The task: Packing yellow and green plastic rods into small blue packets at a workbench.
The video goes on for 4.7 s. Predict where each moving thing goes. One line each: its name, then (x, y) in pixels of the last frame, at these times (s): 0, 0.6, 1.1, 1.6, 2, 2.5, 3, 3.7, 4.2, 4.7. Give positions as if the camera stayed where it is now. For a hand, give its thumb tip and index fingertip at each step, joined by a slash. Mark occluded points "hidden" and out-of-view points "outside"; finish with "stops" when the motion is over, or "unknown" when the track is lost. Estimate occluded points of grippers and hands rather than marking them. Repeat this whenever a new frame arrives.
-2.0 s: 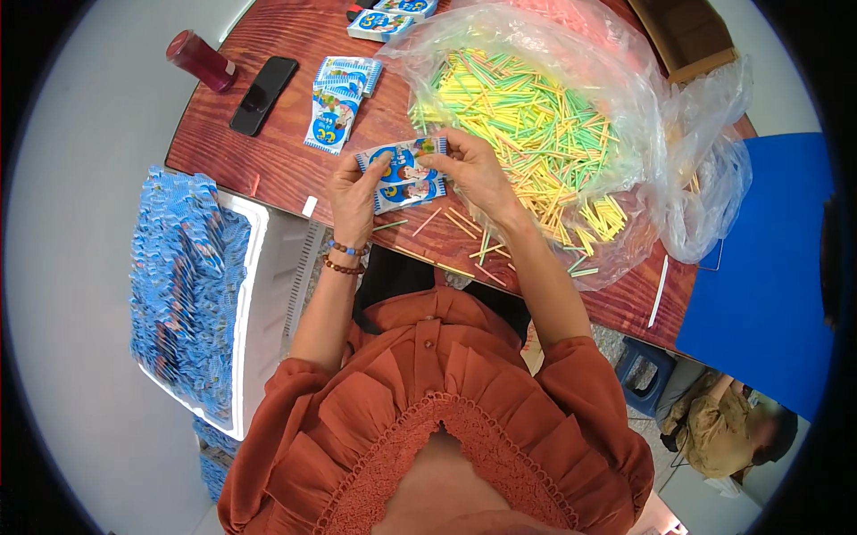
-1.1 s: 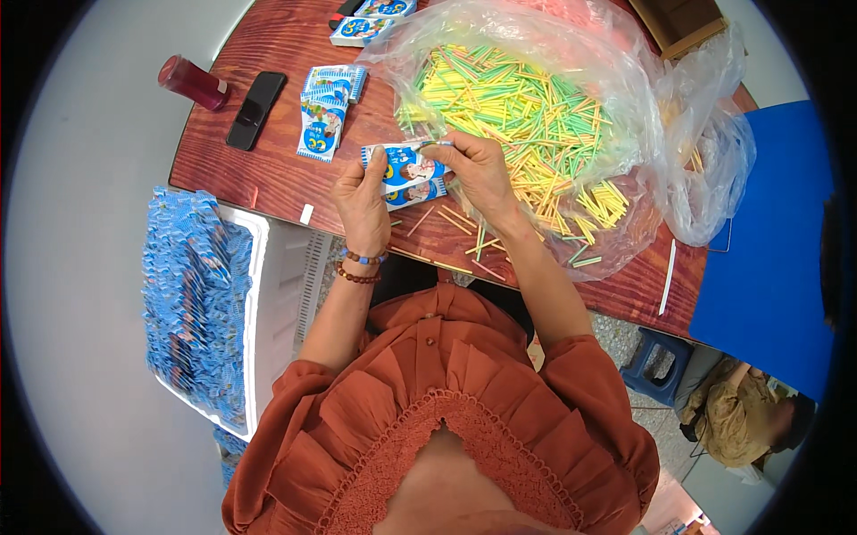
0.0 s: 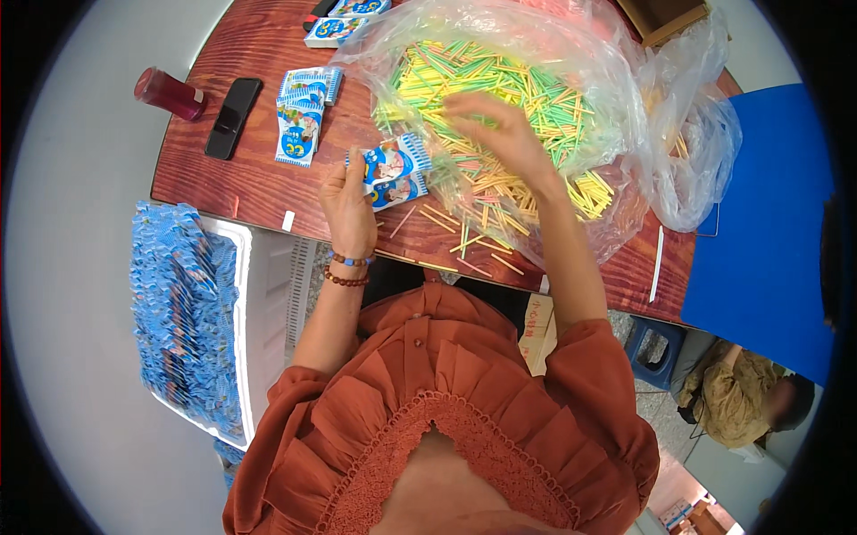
small blue packet: (388, 162) (390, 160) (397, 159) (397, 159) (410, 130) (411, 134) (409, 134) (397, 127) (415, 115) (380, 108)
bunch of yellow and green rods: hidden hidden (498, 59) (493, 67) (513, 78) (503, 104) (465, 110) (429, 102) (461, 86) (426, 117)
left hand: (356, 151)/(372, 165) (357, 152)/(371, 161) (365, 150)/(381, 153) (364, 150)/(380, 155) (374, 126)/(396, 131) (372, 126)/(394, 132) (377, 125)/(400, 122) (371, 125)/(393, 113) (386, 118)/(406, 103) (362, 123)/(375, 105)
right hand: (457, 141)/(439, 133) (488, 90)/(476, 82) (491, 59)/(484, 55) (484, 69)/(482, 72) (517, 63)/(500, 62) (501, 85)/(484, 72) (458, 100)/(442, 71) (433, 93)/(416, 61) (463, 81)/(436, 64) (403, 114)/(405, 88)

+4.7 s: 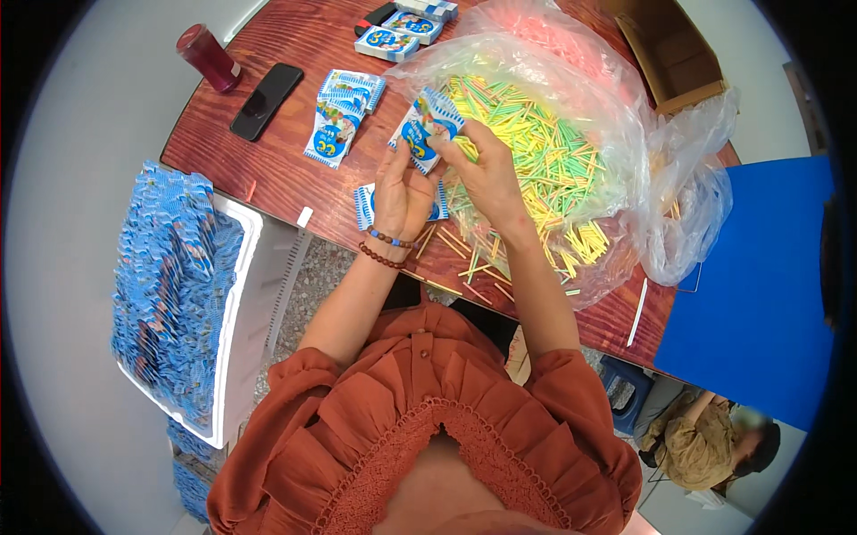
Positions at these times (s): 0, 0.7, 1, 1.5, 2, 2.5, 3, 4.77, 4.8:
small blue packet: (426, 128) (333, 142) stops
small blue packet: (435, 201) (435, 201) (435, 201) (411, 200) (413, 196) (409, 179) (422, 177) (432, 184) (430, 184)
left hand: (400, 139)/(414, 124) (340, 163)/(311, 142) (350, 161)/(310, 135) (356, 167)/(323, 136) (389, 187)/(374, 182) (395, 169)/(394, 165) (403, 165)/(404, 162) (397, 164)/(409, 180) (397, 164)/(409, 179)
right hand: (444, 139)/(449, 115) (375, 128)/(376, 130) (423, 178)/(427, 172) (423, 184)/(429, 166) (427, 172)/(430, 164) (426, 173)/(424, 173) (436, 173)/(432, 170) (496, 146)/(497, 136) (497, 145)/(497, 136)

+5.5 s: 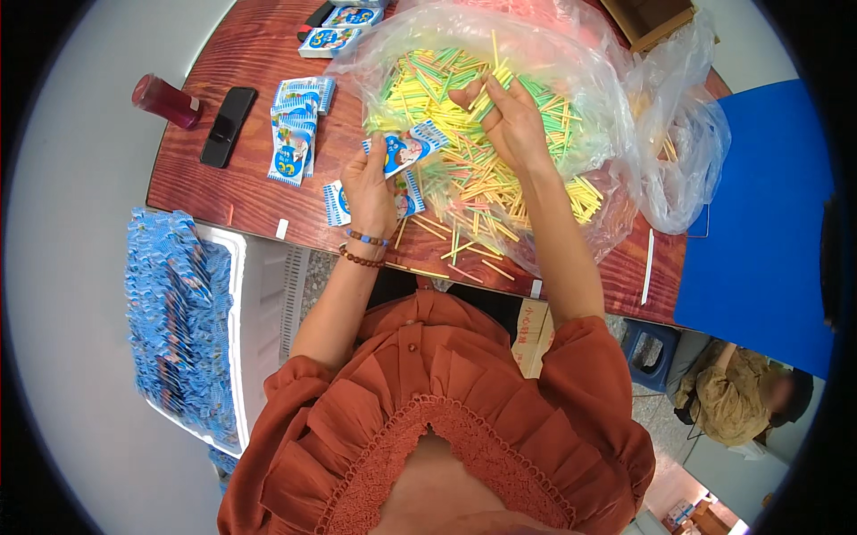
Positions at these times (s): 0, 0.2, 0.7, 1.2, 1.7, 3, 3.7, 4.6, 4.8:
small blue packet: (407, 147) (420, 139) (437, 142) (443, 141) (474, 130) (285, 157) (279, 162) stops
small blue packet: (400, 198) (400, 198) (400, 198) (400, 198) (400, 198) (400, 198) (370, 195) (385, 173) (392, 170)
bunch of yellow and green rods: (490, 92) (514, 97) (516, 120) (490, 122) hidden hidden hidden hidden hidden
left hand: (374, 135)/(390, 148) (389, 125)/(407, 140) (401, 128)/(419, 135) (410, 124)/(429, 130) (437, 117)/(457, 120) (265, 181)/(256, 175) (374, 195)/(355, 190) (370, 160)/(375, 160) (365, 154)/(375, 155)
right hand: (492, 79)/(478, 80) (518, 85)/(503, 82) (531, 110)/(517, 94) (506, 123)/(493, 106) (521, 97)/(494, 84) (301, 147)/(303, 145) (409, 168)/(410, 158) (406, 164)/(402, 163) (410, 161)/(405, 162)

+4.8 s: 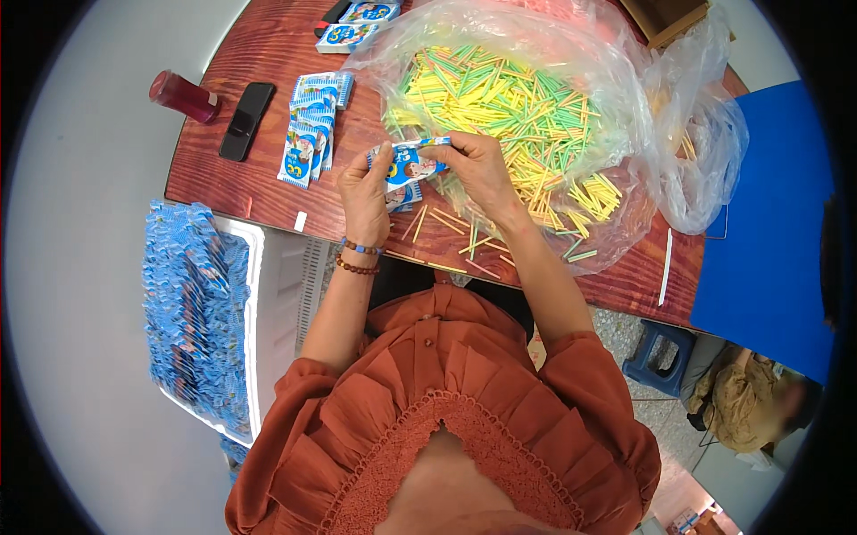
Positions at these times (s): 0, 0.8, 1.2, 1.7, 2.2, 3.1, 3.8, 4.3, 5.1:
small blue packet: (410, 162) (420, 160) (419, 156) (415, 162) (404, 164) (422, 145) (412, 144) (413, 145) (449, 136)
bunch of yellow and green rods: hidden hidden hidden hidden hidden (522, 83) (509, 94) (501, 102) (546, 99)
left hand: (384, 147)/(394, 149) (396, 148)/(405, 150) (384, 142)/(398, 158) (379, 150)/(393, 166) (373, 150)/(390, 160) (388, 136)/(408, 139) (380, 140)/(397, 134) (381, 139)/(398, 132) (413, 128)/(433, 129)
right hand: (429, 155)/(425, 156) (440, 150)/(439, 148) (467, 145)/(466, 133) (467, 137)/(458, 126) (472, 108)/(472, 102) (521, 71)/(508, 67) (498, 106)/(497, 102) (507, 108)/(514, 100) (551, 82)/(534, 79)

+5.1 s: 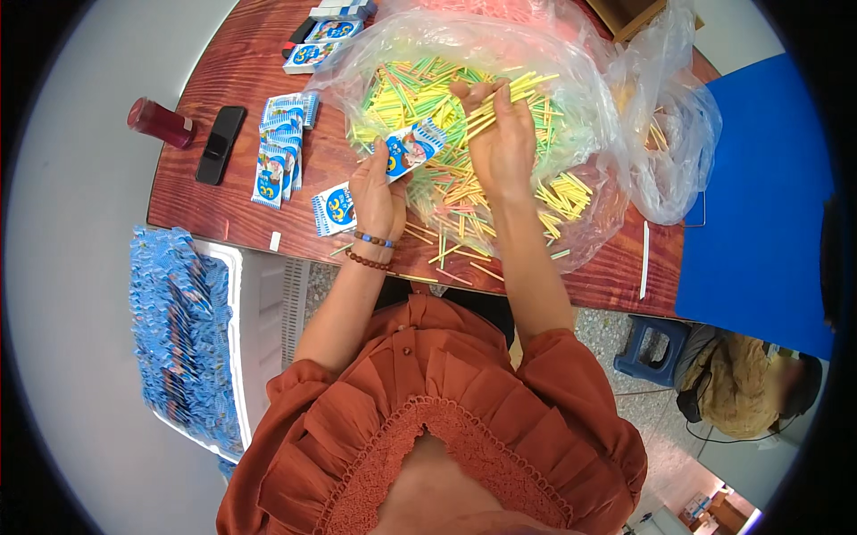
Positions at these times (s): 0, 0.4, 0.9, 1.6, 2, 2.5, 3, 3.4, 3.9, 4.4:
small blue packet: (408, 148) (412, 151) (417, 144) (348, 132) (269, 183) stops
small blue packet: (343, 207) (343, 207) (343, 207) (343, 207) (343, 207) (343, 207) (329, 209) (321, 200) (349, 192) (389, 186)
bunch of yellow and green rods: (502, 103) (474, 118) hidden hidden hidden hidden hidden hidden hidden hidden
left hand: (375, 143)/(395, 142) (382, 145)/(402, 140) (385, 137)/(407, 132) (319, 141)/(342, 121) (250, 217)/(243, 211) (294, 198)/(265, 190) (347, 198)/(324, 185) (335, 191)/(320, 190) (353, 173)/(358, 170) (369, 173)/(373, 172)
right hand: (506, 86)/(489, 84) (468, 111)/(448, 105) (452, 111)/(438, 88) (375, 127)/(372, 123) (284, 171)/(285, 173) (368, 185)/(371, 166) (369, 183)/(375, 174) (367, 171)/(368, 168) (390, 176)/(390, 177) (406, 171)/(404, 172)

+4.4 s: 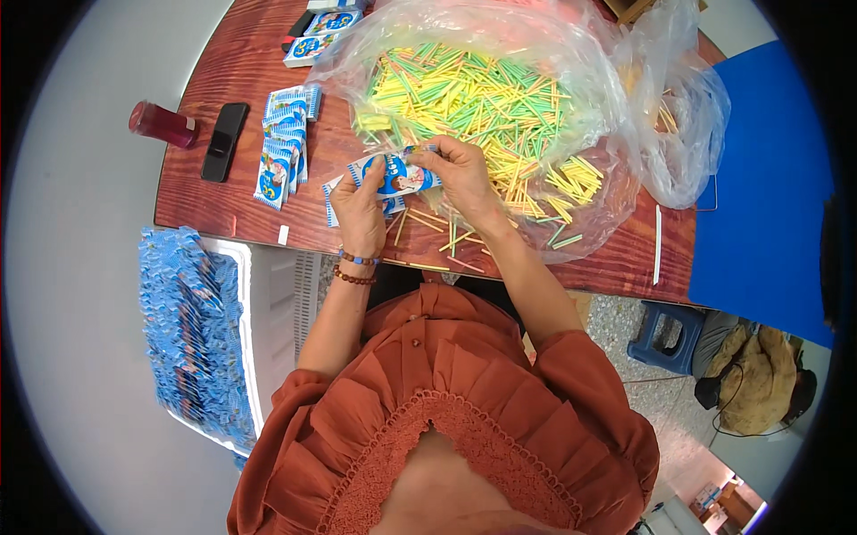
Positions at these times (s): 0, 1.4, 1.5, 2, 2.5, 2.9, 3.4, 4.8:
small blue packet: (396, 173) (385, 171) (386, 171) (396, 159) (408, 146) (404, 145) (411, 138) (282, 176)
bunch of yellow and green rods: hidden hidden hidden (498, 74) (481, 98) (468, 109) (456, 112) (314, 141)
left hand: (377, 161)/(380, 161) (357, 162)/(372, 171) (357, 162)/(372, 170) (368, 151)/(384, 156) (375, 139)/(398, 136) (370, 140)/(392, 129) (380, 131)/(403, 119) (270, 193)/(272, 179)
right hand: (413, 158)/(412, 159) (481, 118)/(475, 110) (479, 119)/(473, 111) (493, 73)/(487, 82) (502, 81)/(474, 79) (488, 90)/(461, 85) (450, 102)/(427, 82) (298, 156)/(312, 158)

